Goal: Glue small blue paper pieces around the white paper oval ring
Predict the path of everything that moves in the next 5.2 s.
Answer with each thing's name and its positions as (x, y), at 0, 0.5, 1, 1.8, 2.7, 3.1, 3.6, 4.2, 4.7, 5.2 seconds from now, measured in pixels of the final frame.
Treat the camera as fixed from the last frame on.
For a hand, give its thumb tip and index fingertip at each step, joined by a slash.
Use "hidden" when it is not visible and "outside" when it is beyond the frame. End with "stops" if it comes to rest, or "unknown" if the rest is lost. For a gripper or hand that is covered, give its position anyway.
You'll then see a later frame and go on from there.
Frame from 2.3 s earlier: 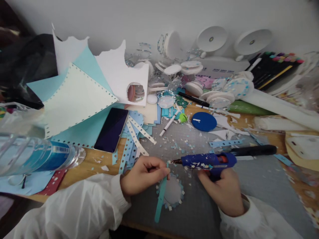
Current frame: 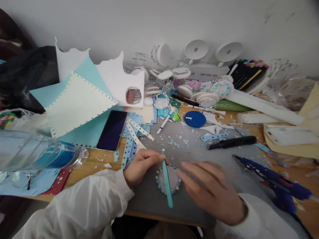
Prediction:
teal tweezers: (167, 183) (211, 151) (193, 151) (192, 151) (196, 149) (219, 141) (198, 151) (202, 155) (195, 159) (196, 156)
white paper oval ring ornament with blue trim: (168, 179) (168, 179) (171, 176) (171, 177) (173, 178) stops
tiny pale blue paper piece: (163, 151) (181, 150) (177, 163) (177, 163) hidden hidden hidden hidden hidden hidden
tiny pale blue paper piece: hidden hidden hidden hidden hidden hidden hidden (174, 147) (168, 156) (168, 156)
left hand: (165, 156)/(167, 166) (167, 166)/(171, 165) (166, 167)/(169, 169) (167, 165)/(168, 168) (165, 166)/(169, 168) (171, 174)/(177, 166) (161, 157)/(171, 157) (167, 158)/(168, 156) (166, 158)/(168, 159) (166, 159)/(169, 160)
right hand: (194, 181)/(182, 176) (196, 151)/(196, 151) (188, 152)/(189, 153) (188, 151)/(188, 153) (194, 147)/(193, 148) (206, 141)/(213, 140) (189, 148)/(192, 151) (191, 154)/(200, 157) (187, 159)/(195, 161) (190, 156)/(198, 156)

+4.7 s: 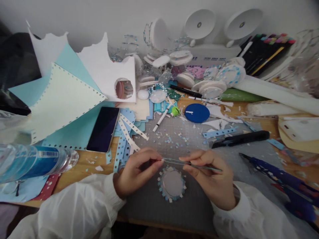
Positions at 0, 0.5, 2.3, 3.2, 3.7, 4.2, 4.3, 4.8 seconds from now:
blue hot glue gun: (288, 179) (288, 179) (288, 179) (231, 162) (207, 154) stops
teal tweezers: (194, 165) (196, 161) (147, 180) (146, 183) stops
tiny pale blue paper piece: (162, 160) (163, 160) (155, 147) (159, 151) (160, 154) (162, 156) stops
left hand: (161, 162)/(163, 163) (161, 163)/(164, 164) (156, 156)/(153, 170) (159, 160)/(154, 175) (160, 162)/(155, 178) (162, 164)/(156, 181) stops
right hand: (185, 165)/(195, 168) (189, 160)/(198, 161) unknown

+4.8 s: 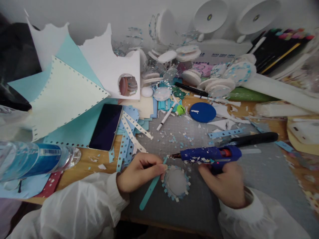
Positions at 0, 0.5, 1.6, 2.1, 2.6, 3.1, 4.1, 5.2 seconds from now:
blue hot glue gun: (212, 157) (213, 157) hidden (294, 189) stops
teal tweezers: (152, 187) (152, 187) (155, 187) (154, 188) (156, 190) (179, 189) (198, 154) (198, 153)
tiny pale blue paper piece: (167, 156) (168, 156) (167, 155) (166, 156) (162, 153) (165, 154) (183, 170) (184, 168)
left hand: (169, 166)/(161, 182) (168, 167)/(161, 182) (167, 166)/(165, 180) (166, 167)/(165, 180) (164, 162)/(165, 177) (164, 159)/(156, 176) (169, 171)/(170, 176) (171, 172)/(173, 177)

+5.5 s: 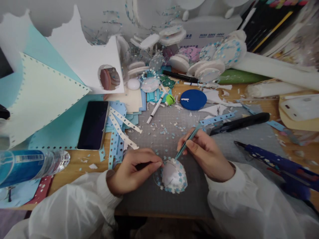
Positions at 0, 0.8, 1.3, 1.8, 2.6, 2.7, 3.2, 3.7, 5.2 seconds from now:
teal tweezers: (187, 142) (188, 142) (188, 143) (188, 142) (188, 143) (188, 144) (202, 140) (213, 135) (189, 153)
white paper oval ring ornament with blue trim: (172, 175) (173, 175) (173, 175) (173, 175) (173, 176) (173, 176) (177, 185) (168, 203) (162, 191)
left hand: (160, 164)/(164, 168) (160, 164)/(164, 169) (161, 164)/(164, 169) (161, 164)/(164, 169) (162, 163)/(165, 167) (162, 163)/(165, 167) (166, 170)/(168, 171) (161, 184)/(165, 186) (151, 151)/(157, 150)
right hand: (186, 139)/(187, 142) (185, 142)/(185, 144) (184, 142)/(184, 144) (186, 141)/(185, 143) (185, 142)/(186, 143) (184, 143)/(185, 144) (203, 139)/(201, 136) (214, 140)/(208, 131) (179, 159)/(182, 150)

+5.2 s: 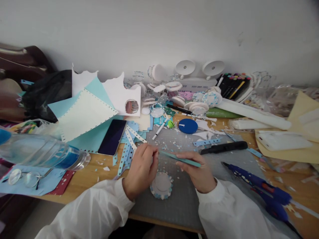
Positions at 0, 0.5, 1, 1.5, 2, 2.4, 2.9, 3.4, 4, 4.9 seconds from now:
teal tweezers: (182, 159) (193, 145) (187, 154) (186, 162) (186, 159) (185, 160) (187, 161) (186, 162) (188, 169) (182, 181)
white paper oval ring ornament with blue trim: (161, 185) (161, 185) (162, 181) (161, 171) (162, 162) (161, 167) (163, 170) (159, 171) (157, 161) (159, 163)
left hand: (156, 155)/(160, 155) (134, 151)/(132, 157) (163, 196)/(165, 168) (165, 181)/(158, 155) (152, 154)/(166, 148) (155, 154)/(167, 155) (158, 164)/(168, 156) (156, 163)/(167, 159) (162, 169)/(161, 153) (163, 169)/(164, 153)
right hand: (175, 164)/(178, 157) (194, 143)/(191, 146) (190, 145)/(188, 149) (172, 164)/(173, 166) (177, 159)/(175, 163) (174, 162)/(174, 166) (174, 162)/(173, 164) (171, 161)/(170, 163) (171, 169)/(174, 166) (171, 173)/(166, 166)

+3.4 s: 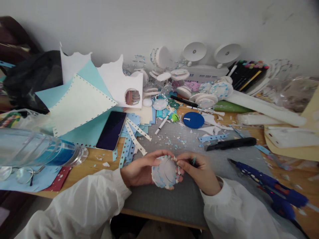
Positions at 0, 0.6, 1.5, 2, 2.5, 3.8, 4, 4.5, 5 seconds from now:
teal tweezers: (194, 161) (197, 169) (190, 182) (186, 184) (190, 190) (201, 170) (199, 171) (194, 169) (191, 170)
white paper oval ring ornament with blue trim: (165, 172) (164, 160) (165, 163) (166, 164) (167, 166) (169, 171) (169, 171) (168, 166) (167, 169)
left hand: (161, 163)/(174, 157) (168, 168)/(167, 150) (169, 169)/(171, 151) (167, 167)/(169, 151) (166, 165)/(172, 151) (167, 182)/(173, 152) (171, 194)/(172, 152) (175, 186)/(174, 154) (175, 188)/(176, 157)
right hand: (177, 160)/(175, 161) (178, 167)/(180, 165) (176, 172)/(172, 165) (176, 172)/(169, 167) (177, 175)/(170, 169) (181, 161)/(180, 161) (181, 160)/(179, 161) (179, 161)/(176, 160) (177, 165)/(172, 166)

